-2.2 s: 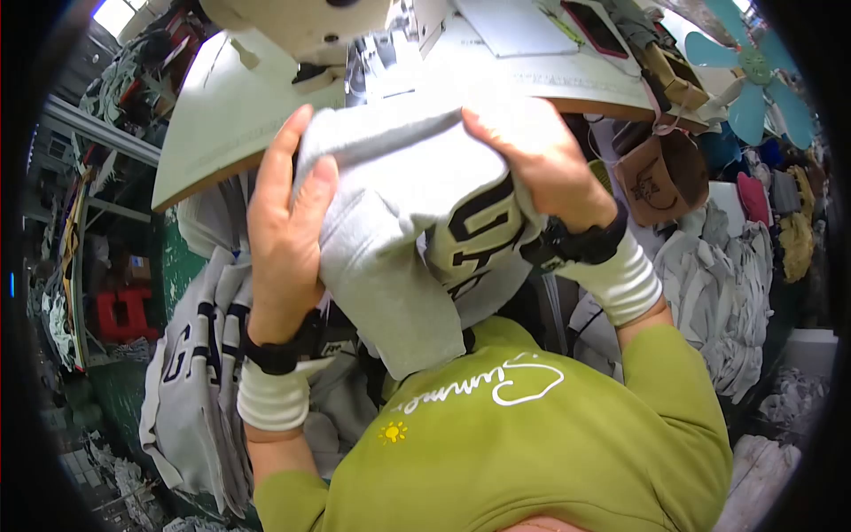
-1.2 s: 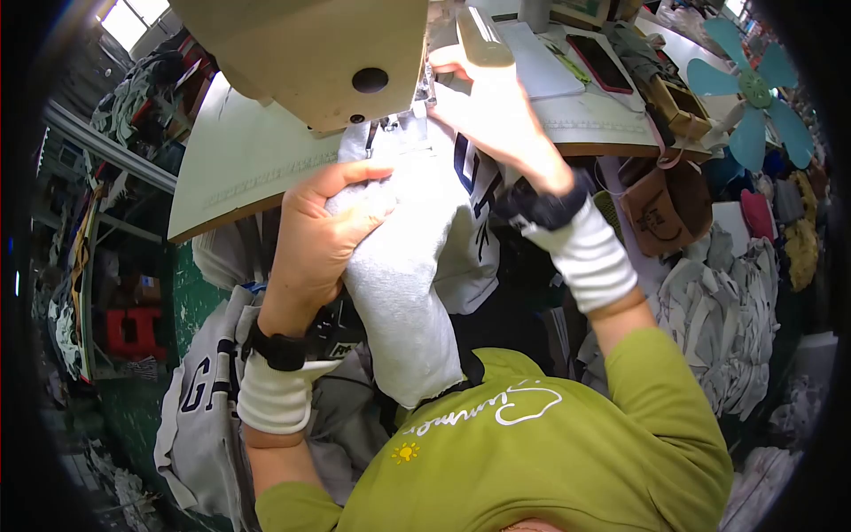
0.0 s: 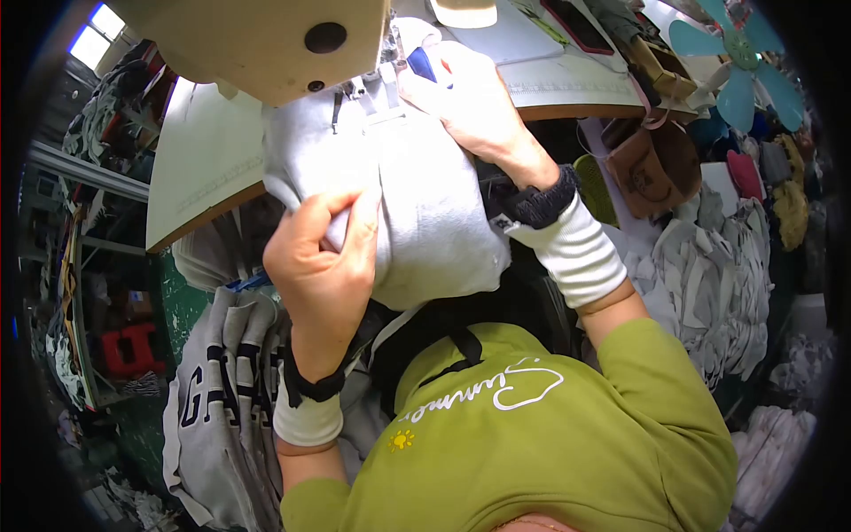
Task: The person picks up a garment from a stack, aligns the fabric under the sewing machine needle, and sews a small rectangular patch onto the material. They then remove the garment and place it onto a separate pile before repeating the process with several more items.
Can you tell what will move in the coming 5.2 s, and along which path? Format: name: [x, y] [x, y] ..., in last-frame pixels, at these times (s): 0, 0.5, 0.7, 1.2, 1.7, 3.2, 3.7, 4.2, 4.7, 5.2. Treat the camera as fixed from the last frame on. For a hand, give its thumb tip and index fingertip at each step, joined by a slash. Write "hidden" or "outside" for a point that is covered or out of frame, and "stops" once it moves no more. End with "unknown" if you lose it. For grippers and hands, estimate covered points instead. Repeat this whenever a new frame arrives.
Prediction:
grey sweatshirt panel with navy GAP letters: [406, 186] [410, 167] [416, 166] [425, 165] [428, 162] [448, 182] [402, 192] [448, 175] [420, 290] [423, 309]
left hand: [369, 208]/[357, 189] [397, 209]/[392, 185] [399, 209]/[392, 179] [401, 200]/[392, 165] [402, 203]/[393, 161] [350, 196]/[361, 165] [359, 205]/[373, 171] [398, 217]/[378, 174] [379, 369]/[350, 327] [394, 328]/[375, 317]
right hand: [407, 89]/[421, 85] [397, 92]/[402, 77] [391, 87]/[386, 59] [390, 74]/[382, 53] [393, 73]/[387, 57] [528, 170]/[525, 172] [471, 240]/[462, 216] [513, 188]/[507, 171] [502, 314]/[480, 303] [466, 314]/[467, 293]

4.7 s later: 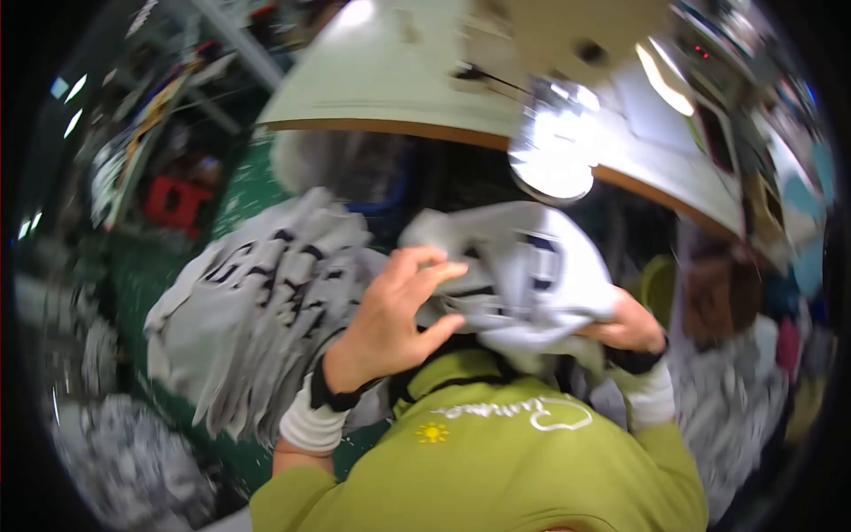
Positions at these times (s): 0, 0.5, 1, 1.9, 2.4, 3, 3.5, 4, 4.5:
grey sweatshirt panel with navy GAP letters: [519, 279] [528, 289] [527, 239] [541, 201] [492, 159] [529, 185] [536, 183] [537, 180] [562, 167]
left hand: [451, 324]/[457, 273] [499, 291]/[492, 272] [488, 138]/[487, 145] [490, 167]/[495, 168] [364, 47]/[349, 34] [464, 131]/[477, 131] [497, 115]/[507, 106] [498, 119]/[508, 113] [563, 216]/[569, 172]
right hand: [572, 333]/[559, 315] [555, 313]/[562, 298] [564, 259]/[551, 244] [597, 165]/[581, 148] [589, 171]/[579, 149] [574, 171]/[581, 142] [596, 154]/[588, 146] [601, 141]/[589, 141] [601, 144]/[590, 142]

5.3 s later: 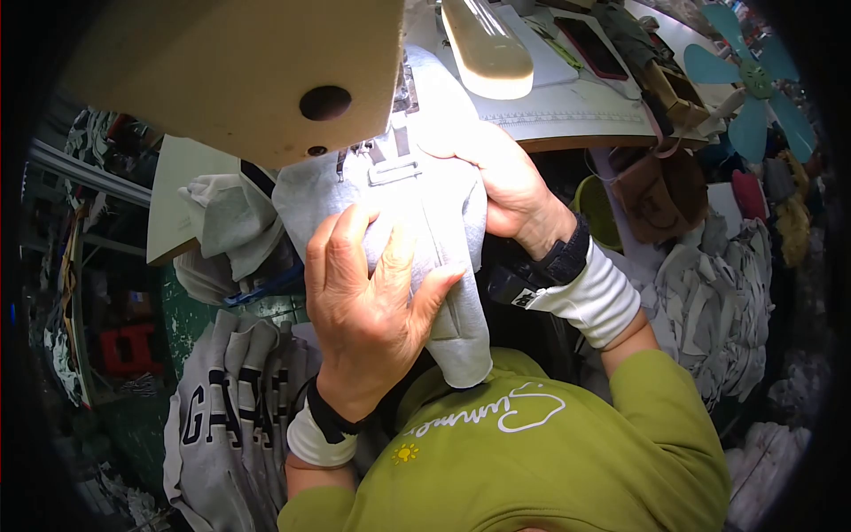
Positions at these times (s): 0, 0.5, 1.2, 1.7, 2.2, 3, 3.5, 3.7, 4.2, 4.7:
grey sweatshirt panel with navy GAP letters: [406, 210] [411, 207] [409, 206] [409, 204] [406, 205] [401, 221] [378, 207] [383, 208] [306, 251] [367, 357]
right hand: [432, 135]/[412, 133] [435, 137]/[416, 132] [433, 139]/[418, 134] [433, 139]/[419, 137] [434, 143]/[417, 137] [448, 183]/[425, 160] [428, 165]/[421, 166] [441, 172]/[433, 156] [446, 276]/[429, 264] [520, 247]/[409, 272]

